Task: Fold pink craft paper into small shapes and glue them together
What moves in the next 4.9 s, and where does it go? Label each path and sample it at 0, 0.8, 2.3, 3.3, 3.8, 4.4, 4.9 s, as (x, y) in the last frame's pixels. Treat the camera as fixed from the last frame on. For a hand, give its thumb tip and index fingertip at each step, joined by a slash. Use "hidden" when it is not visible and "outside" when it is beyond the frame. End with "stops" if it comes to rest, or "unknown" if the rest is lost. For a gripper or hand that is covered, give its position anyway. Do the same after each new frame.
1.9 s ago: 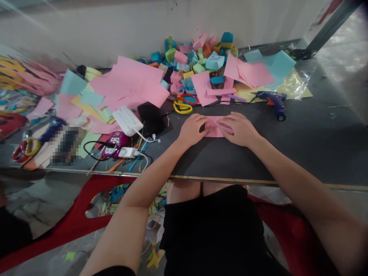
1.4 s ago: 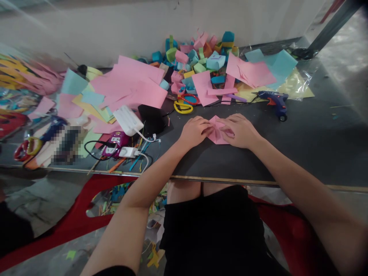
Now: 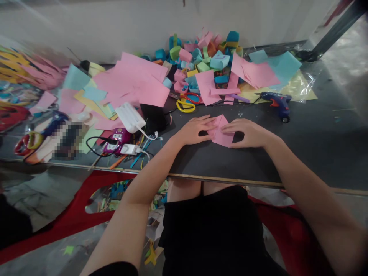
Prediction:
folded pink paper: (221, 131) (219, 128) (217, 127) (215, 127) (216, 126) (222, 128) (222, 124)
left hand: (212, 138)/(218, 126) (211, 137)/(218, 127) (213, 139)/(216, 140) (206, 141)/(209, 146) (218, 146)/(214, 143) (220, 138)/(214, 139) (213, 129)/(210, 130)
right hand: (228, 146)/(220, 134) (223, 130)/(220, 129) (221, 128)/(223, 130) (220, 128)/(217, 126) (219, 130)/(220, 121) (222, 136)/(223, 131) (232, 131)/(225, 131)

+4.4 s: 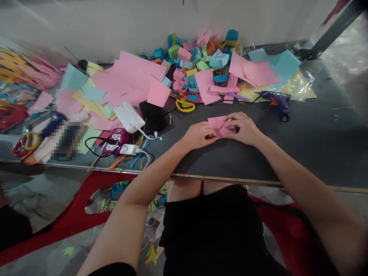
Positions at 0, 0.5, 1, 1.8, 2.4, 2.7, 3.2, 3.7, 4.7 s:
left hand: (219, 138)/(214, 139) (212, 129)/(210, 130) (221, 142)/(227, 137) (221, 140)/(227, 138) (220, 139)/(227, 138) (223, 138)/(219, 136) (222, 132)/(217, 135) (223, 130)/(216, 131) (215, 134)/(215, 134)
right hand: (221, 135)/(223, 131) (232, 130)/(225, 130) (227, 130)/(224, 126) (226, 133)/(221, 122) (228, 136)/(220, 123) (228, 136)/(222, 114) (225, 134)/(221, 122) (226, 135)/(222, 122) (230, 140)/(229, 139)

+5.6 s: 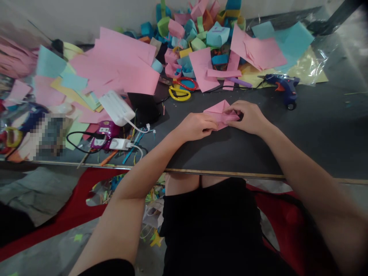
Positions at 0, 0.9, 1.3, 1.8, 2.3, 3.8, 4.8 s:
left hand: (210, 128)/(217, 132) (213, 120)/(207, 120) (217, 119)/(211, 118) (222, 116)/(213, 115) (217, 122)/(216, 123) (215, 132)/(221, 127) (213, 134)/(221, 127)

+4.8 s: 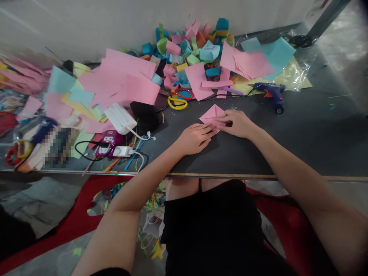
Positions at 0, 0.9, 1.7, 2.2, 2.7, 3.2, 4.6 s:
left hand: (209, 138)/(217, 132) (209, 138)/(215, 130) (199, 126)/(201, 124) (200, 126)/(202, 122) (208, 124)/(209, 124) (212, 127)/(216, 124) (211, 130)/(216, 125)
right hand: (216, 126)/(212, 122) (218, 126)/(215, 126) (213, 134)/(217, 129) (214, 130)/(220, 131) (218, 128)/(217, 129) (217, 122)/(214, 121) (223, 130)/(220, 111)

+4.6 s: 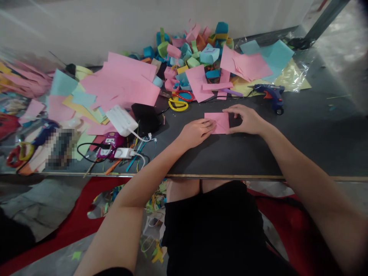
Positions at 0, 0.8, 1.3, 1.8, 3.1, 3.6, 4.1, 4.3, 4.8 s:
folded pink paper: (217, 123) (216, 127) (211, 130) (209, 126) (212, 117) (214, 111) (217, 116) (217, 118) (219, 122)
left hand: (212, 131)/(217, 127) (211, 127)/(210, 119) (203, 131)/(213, 126) (201, 131)/(208, 120) (208, 101)/(205, 107) (215, 106)/(209, 116) (216, 108)/(212, 113) (217, 109)/(211, 115) (218, 110)/(214, 118)
right hand: (224, 131)/(221, 112) (219, 126)/(215, 114) (217, 135)/(209, 130) (213, 137)/(207, 126) (209, 120)/(212, 123) (212, 116)/(214, 119) (214, 116)/(220, 123) (216, 115)/(219, 121) (218, 111)/(219, 116)

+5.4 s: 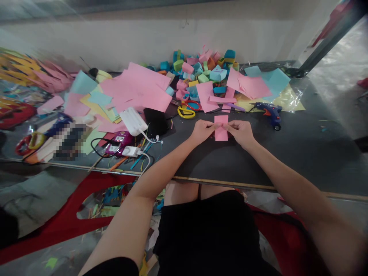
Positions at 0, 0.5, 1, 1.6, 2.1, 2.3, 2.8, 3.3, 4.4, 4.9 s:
folded pink paper: (221, 128) (221, 125) (223, 124) (220, 126) (220, 124) (221, 123) (221, 123) (225, 138) (222, 125) (223, 125)
left hand: (224, 123)/(214, 134) (223, 121)/(219, 123) (223, 125)/(223, 121) (220, 124)/(217, 116) (222, 122)/(217, 128) (225, 125)/(219, 132) (224, 124)/(219, 132) (229, 140)/(214, 146) (219, 125)/(222, 124) (220, 125)/(222, 125)
right hand: (220, 125)/(223, 128) (219, 126)/(222, 129) (223, 124)/(225, 120) (220, 126)/(222, 124) (219, 127)/(223, 128) (220, 126)/(223, 128) (218, 126)/(223, 132) (223, 130)/(228, 140) (226, 123)/(226, 125) (225, 122)/(225, 126)

